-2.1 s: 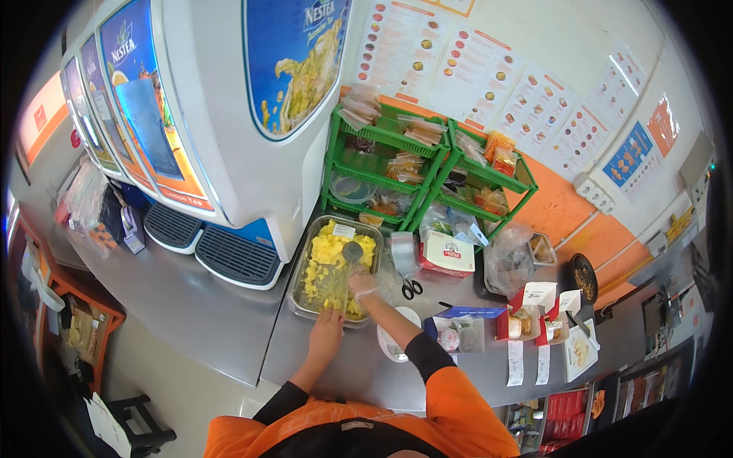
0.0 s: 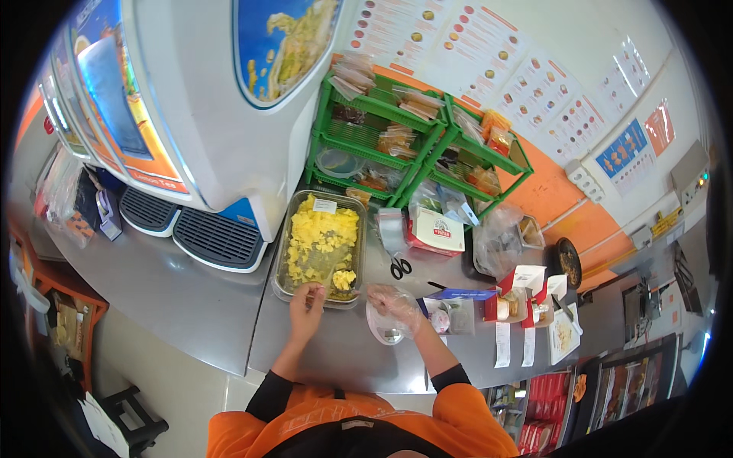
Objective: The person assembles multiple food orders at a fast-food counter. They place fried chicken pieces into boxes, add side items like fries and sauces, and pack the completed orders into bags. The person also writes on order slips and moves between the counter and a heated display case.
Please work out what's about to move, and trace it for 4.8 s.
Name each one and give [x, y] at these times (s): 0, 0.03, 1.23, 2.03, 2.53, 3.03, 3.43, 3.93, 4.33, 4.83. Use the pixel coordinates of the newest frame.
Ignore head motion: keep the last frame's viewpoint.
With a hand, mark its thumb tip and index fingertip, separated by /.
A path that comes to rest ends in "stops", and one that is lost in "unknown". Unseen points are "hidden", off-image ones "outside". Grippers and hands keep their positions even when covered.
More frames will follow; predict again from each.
metal portion scoop: [348, 284] [350, 284] [424, 321] [428, 309] [355, 284] [346, 220] [347, 221] [336, 290] [333, 290] [354, 280]
scoopful of scrambled egg: [344, 279] [346, 279] [426, 317] stops
scoopful of scrambled egg: hidden hidden hidden hidden hidden hidden hidden hidden [328, 287] [350, 275]
left hand: [321, 290]/[320, 289] [321, 290]/[320, 290] [406, 322]/[404, 303] [407, 324]/[404, 304] [331, 298]/[322, 288] [328, 301]/[326, 299] [332, 300]/[328, 298] [325, 300]/[325, 297] [329, 301]/[326, 298] [316, 294]/[312, 295]
right hand: [368, 294]/[374, 301] [371, 294]/[376, 301] [422, 340]/[425, 332] [426, 328]/[427, 326] [365, 305]/[364, 300] [343, 245]/[346, 229] [350, 248]/[351, 241] [356, 307]/[357, 305] [352, 292]/[353, 295] [369, 294]/[370, 303]

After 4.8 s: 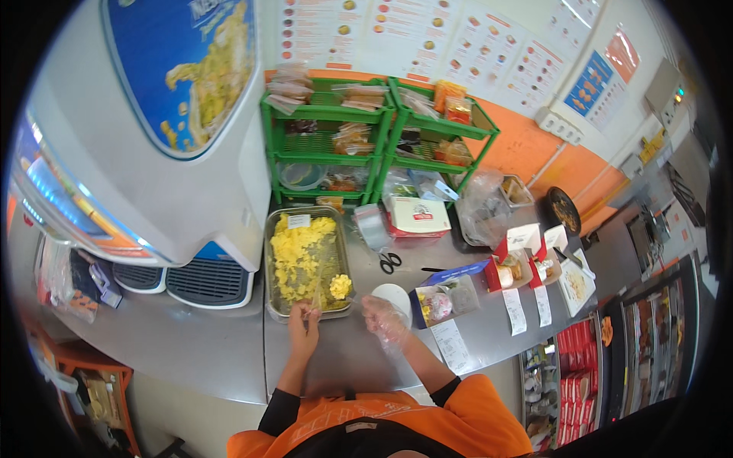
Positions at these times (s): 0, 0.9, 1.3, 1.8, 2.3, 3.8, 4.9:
metal portion scoop: [345, 290] [558, 284] [542, 269] [529, 273] [531, 273] [543, 285] [328, 282]
scoopful of scrambled egg: [340, 286] [558, 280] [540, 266] [527, 270] [528, 275] hidden hidden
left hand: [313, 312]/[309, 314] [532, 301]/[524, 296] [525, 279]/[518, 285] [523, 280]/[520, 290] [524, 280]/[519, 289] [423, 321]/[418, 316] [309, 313]/[307, 313]
right hand: [363, 299]/[367, 309] [563, 295]/[562, 302] [550, 276]/[549, 283] [536, 281]/[532, 281] [531, 287]/[532, 288] [560, 300]/[551, 298] [333, 303]/[338, 293]

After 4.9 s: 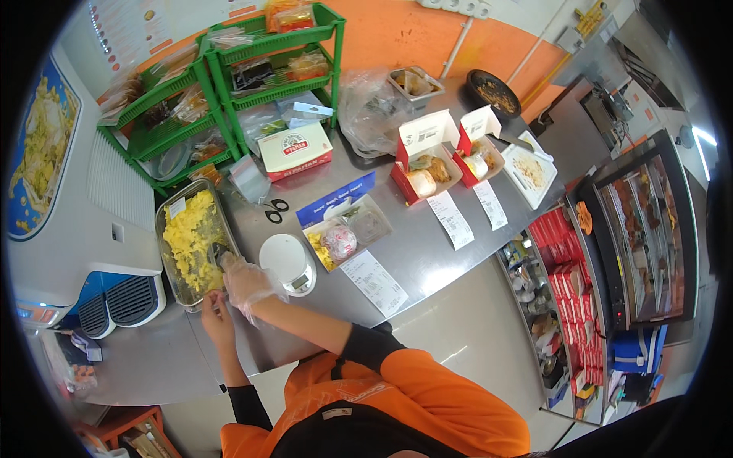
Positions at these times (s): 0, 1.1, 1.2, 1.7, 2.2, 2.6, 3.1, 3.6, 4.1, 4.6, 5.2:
left hand: [217, 293]/[216, 293] [556, 312]/[552, 309] [572, 321]/[571, 318] [577, 374]/[575, 375] [574, 391]/[573, 386] [578, 387]/[575, 381] [577, 384]/[574, 380] [577, 379]/[576, 377] [579, 379]/[577, 375] [582, 387]/[579, 381] [585, 389]/[583, 381]
right hand: [230, 276]/[235, 262] [524, 380]/[518, 380] [530, 379]/[525, 379] [524, 398]/[521, 396] [570, 405]/[565, 407] [586, 393]/[583, 392] [577, 386]/[575, 386] [588, 393]/[585, 395] [589, 391]/[585, 392] [587, 393]/[584, 394] [591, 386]/[587, 385]

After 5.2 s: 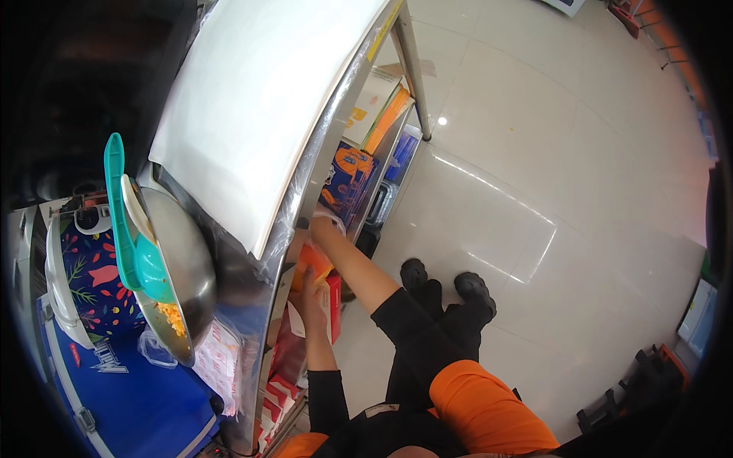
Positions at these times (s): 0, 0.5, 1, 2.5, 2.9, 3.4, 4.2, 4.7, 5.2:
white, orange and green paper box: hidden hidden hidden hidden hidden hidden [370, 237] [403, 419] outside
left hand: [308, 267]/[297, 269] [311, 269]/[285, 273] [310, 270]/[287, 278] [345, 266]/[316, 271] [350, 288]/[323, 281] [317, 290]/[325, 288] [317, 277]/[308, 275] [407, 449]/[388, 437] outside
right hand: [283, 217]/[293, 214] [283, 221]/[286, 221] [289, 229]/[285, 219] [296, 221]/[300, 206] [302, 209]/[309, 194] [305, 200]/[315, 185] [370, 195]/[377, 174] [393, 427]/[393, 417] outside

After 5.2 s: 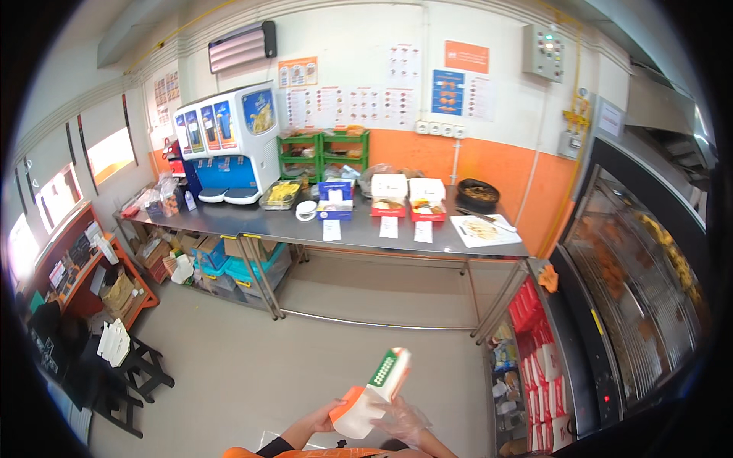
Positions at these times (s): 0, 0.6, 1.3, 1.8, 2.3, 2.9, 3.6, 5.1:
white, orange and green paper box: [369, 397] [328, 259] [304, 211] [301, 203] [298, 184] [326, 179] [487, 375] [613, 352]
left hand: [350, 401]/[362, 405] [309, 257]/[318, 267] [306, 231]/[291, 221] [305, 229]/[290, 220] [292, 214]/[281, 212] [329, 204]/[329, 196] [480, 349]/[494, 356] [606, 350]/[600, 359]
right hand: [373, 420]/[377, 405] [344, 247]/[340, 245] [307, 209]/[306, 204] [304, 204]/[302, 200] [309, 187]/[307, 182] [413, 261]/[418, 259] [608, 391]/[616, 396] [696, 290]/[701, 293]

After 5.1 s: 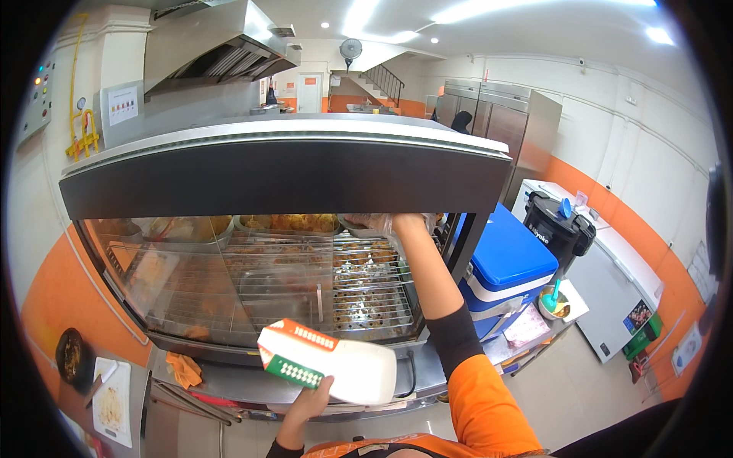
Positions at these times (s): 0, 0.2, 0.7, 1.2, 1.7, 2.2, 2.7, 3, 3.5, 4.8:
white, orange and green paper box: [330, 363] [337, 346] [347, 322] [336, 297] [341, 287] [342, 280] [341, 278] [338, 294] [339, 308] [319, 303]
handful of fried chicken bites: hidden hidden hidden hidden [371, 227] [380, 235] [379, 288] [379, 301] [381, 314] [361, 305]
left hand: [324, 380]/[328, 380] [338, 360]/[344, 362] [352, 330]/[366, 336] [343, 306]/[363, 313] [351, 297]/[366, 298] [353, 290]/[371, 291] [346, 291]/[362, 289] [341, 306]/[358, 301] [341, 325]/[351, 324] [321, 316]/[342, 313]
right hand: [359, 199]/[368, 189] [355, 201]/[363, 192] [350, 205]/[355, 196] [347, 205]/[351, 195] [351, 224]/[360, 202] [369, 240]/[365, 226] [383, 274]/[378, 250] [362, 220]/[370, 207] [353, 200]/[351, 185] [394, 268]/[386, 251]

